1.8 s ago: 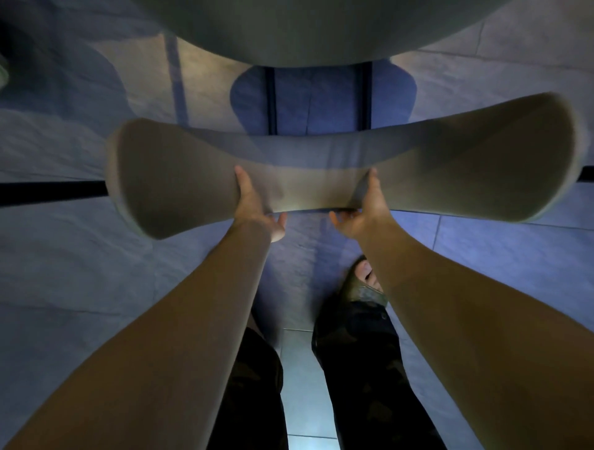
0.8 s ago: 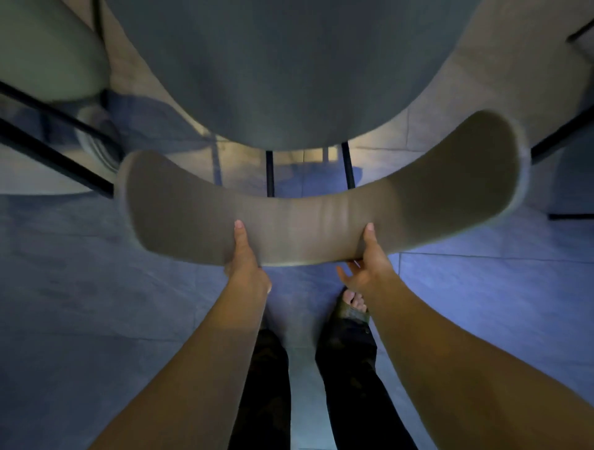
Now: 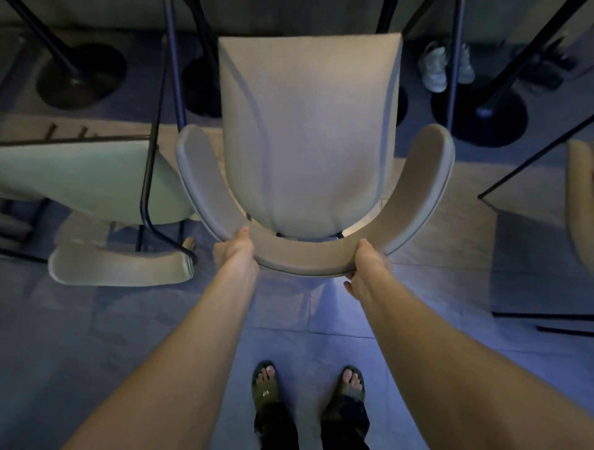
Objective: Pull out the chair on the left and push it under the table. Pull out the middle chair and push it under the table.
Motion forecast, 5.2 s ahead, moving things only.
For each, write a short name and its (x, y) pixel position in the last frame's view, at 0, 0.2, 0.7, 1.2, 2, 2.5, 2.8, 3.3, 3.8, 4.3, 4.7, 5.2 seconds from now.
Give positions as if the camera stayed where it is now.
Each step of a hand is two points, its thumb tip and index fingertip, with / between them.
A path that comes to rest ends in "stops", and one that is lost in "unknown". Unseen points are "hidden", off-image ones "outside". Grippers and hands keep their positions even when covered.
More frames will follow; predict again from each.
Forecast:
beige padded chair with black metal frame: (311, 162) (309, 153) (308, 127) (328, 108) (305, 95) (302, 93) (297, 92) (352, 141) stops
beige padded chair with black metal frame: (97, 199) (97, 199) (97, 199) (97, 199) (97, 199) (97, 199) (97, 199) (97, 199) (97, 199) (97, 199) (186, 247) (189, 252)
left hand: (246, 219)/(234, 233) (228, 205)/(214, 219) (237, 149)/(220, 162) (252, 105)/(238, 114) (243, 98)/(229, 109) (245, 91)/(229, 106) (245, 85)/(233, 105) (126, 123)/(131, 127) (55, 235)/(65, 241) (114, 260)/(120, 276) (124, 262)/(132, 281) (132, 262)/(131, 272)
right hand: (360, 237)/(360, 249) (353, 226)/(353, 234) (344, 179)/(352, 181) (346, 152)/(358, 157) (348, 123)/(354, 132) (350, 127)/(354, 135) (365, 107)/(364, 140) (170, 140)/(155, 141) (106, 224)/(93, 225) (155, 259)/(156, 272) (165, 261)/(169, 279) (170, 260)/(169, 273)

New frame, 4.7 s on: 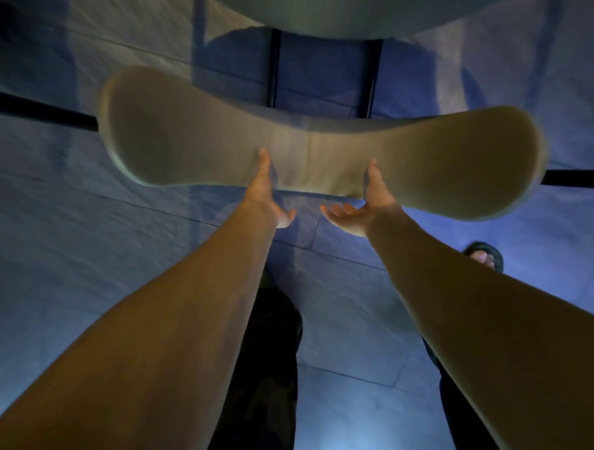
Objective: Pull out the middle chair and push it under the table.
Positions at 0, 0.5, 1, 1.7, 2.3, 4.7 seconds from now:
beige padded chair with black metal frame: (320, 102) (320, 116) (333, 51) hidden hidden outside
left hand: (272, 141)/(274, 181) (285, 142)/(287, 169) (266, 135)/(266, 174) unknown
right hand: (361, 153)/(345, 187) (366, 150)/(342, 172) (388, 152)/(359, 185) unknown

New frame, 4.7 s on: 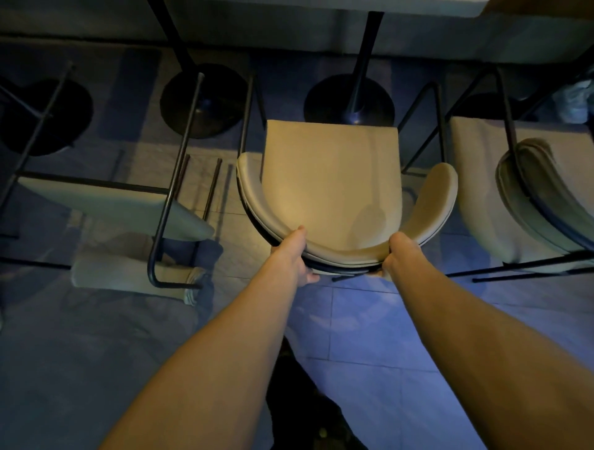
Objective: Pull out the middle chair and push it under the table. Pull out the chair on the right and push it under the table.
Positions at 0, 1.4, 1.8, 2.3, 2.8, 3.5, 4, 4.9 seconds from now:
beige padded chair with black metal frame: (336, 190) (326, 197) stops
beige padded chair with black metal frame: (121, 223) (121, 223) (121, 223) (121, 223) (134, 270) (101, 238) (75, 209) outside
left hand: (310, 224)/(305, 242) (45, 271)/(49, 271) (113, 273)/(120, 278) (137, 278)/(145, 284) (141, 274)/(148, 285) (113, 266)/(124, 278) (83, 248)/(88, 259) (16, 210)/(26, 220)
right hand: (394, 242)/(392, 241) (111, 257)/(101, 258) (155, 283)/(147, 283) (174, 285)/(171, 291) (177, 281)/(180, 291) (165, 272)/(169, 285) (144, 246)/(162, 262) (94, 212)/(102, 216)

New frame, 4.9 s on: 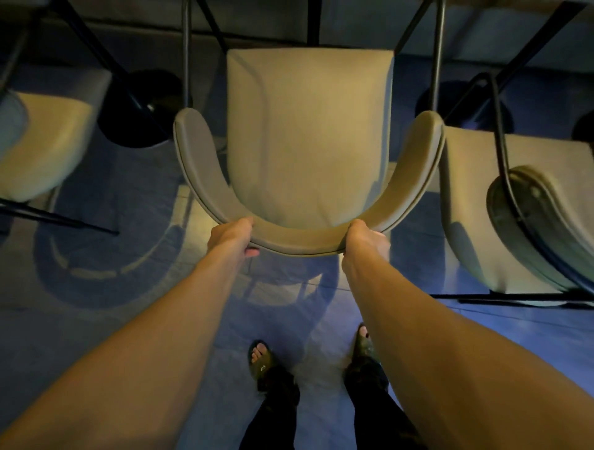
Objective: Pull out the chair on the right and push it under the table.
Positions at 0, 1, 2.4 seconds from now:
beige padded chair with black metal frame: (308, 153) (321, 115) (293, 86)
left hand: (252, 216)/(245, 227) (264, 151)/(261, 159) (235, 125)/(234, 130)
right hand: (359, 225)/(355, 229) (358, 167)/(366, 175) (325, 135)/(333, 150)

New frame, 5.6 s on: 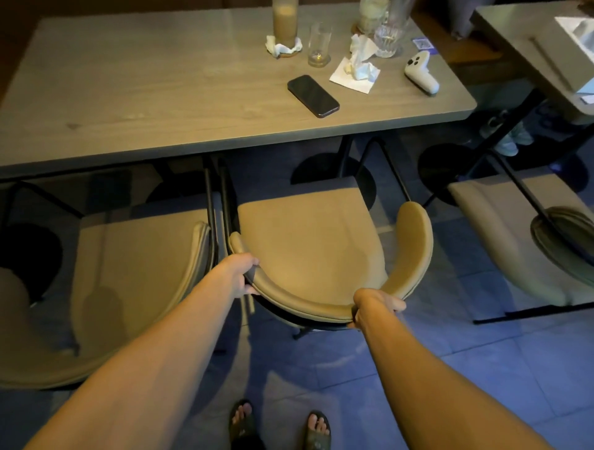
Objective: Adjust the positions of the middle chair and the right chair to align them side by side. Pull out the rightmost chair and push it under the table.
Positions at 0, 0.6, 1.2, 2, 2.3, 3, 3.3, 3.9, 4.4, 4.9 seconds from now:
beige padded chair with black metal frame: (125, 288) (125, 288) (124, 285) (136, 293) (137, 295) (145, 296) (143, 295) (134, 290) (188, 239) (188, 239)

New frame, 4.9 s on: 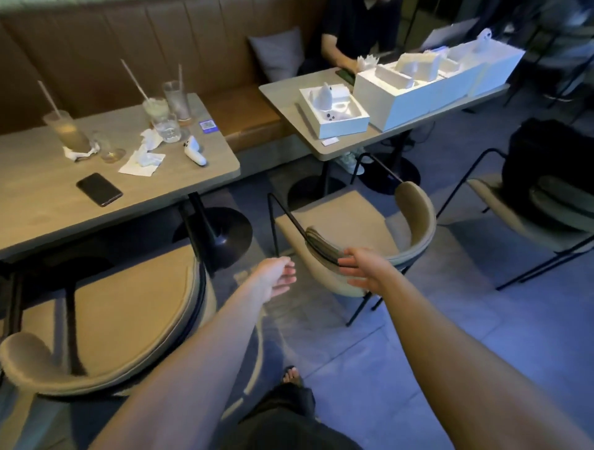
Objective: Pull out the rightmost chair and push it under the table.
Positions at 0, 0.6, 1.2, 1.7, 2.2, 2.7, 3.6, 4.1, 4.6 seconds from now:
beige padded chair with black metal frame: (351, 239) (351, 239) (349, 240) (348, 238) (324, 245) (287, 246) (280, 234) (270, 239) (265, 241)
beige padded chair with black metal frame: (116, 325) (116, 325) (116, 325) (116, 325) (116, 325) (116, 325) (116, 325) (143, 316) (143, 321)
left hand: (289, 260)/(295, 267) (348, 239)/(341, 251) (369, 233)/(355, 250) (353, 252)/(346, 258) (316, 265)/(312, 272) (268, 273)/(264, 282) (231, 263)/(225, 276) (194, 281)/(182, 289) (198, 283)/(184, 292)
right hand: (348, 249)/(341, 255) (415, 231)/(413, 239) (415, 234)/(409, 240) (407, 240)/(401, 244) (370, 249)/(368, 256) (328, 255)/(330, 261) (315, 243)/(330, 228) (227, 274)/(240, 264) (229, 272)/(236, 272)

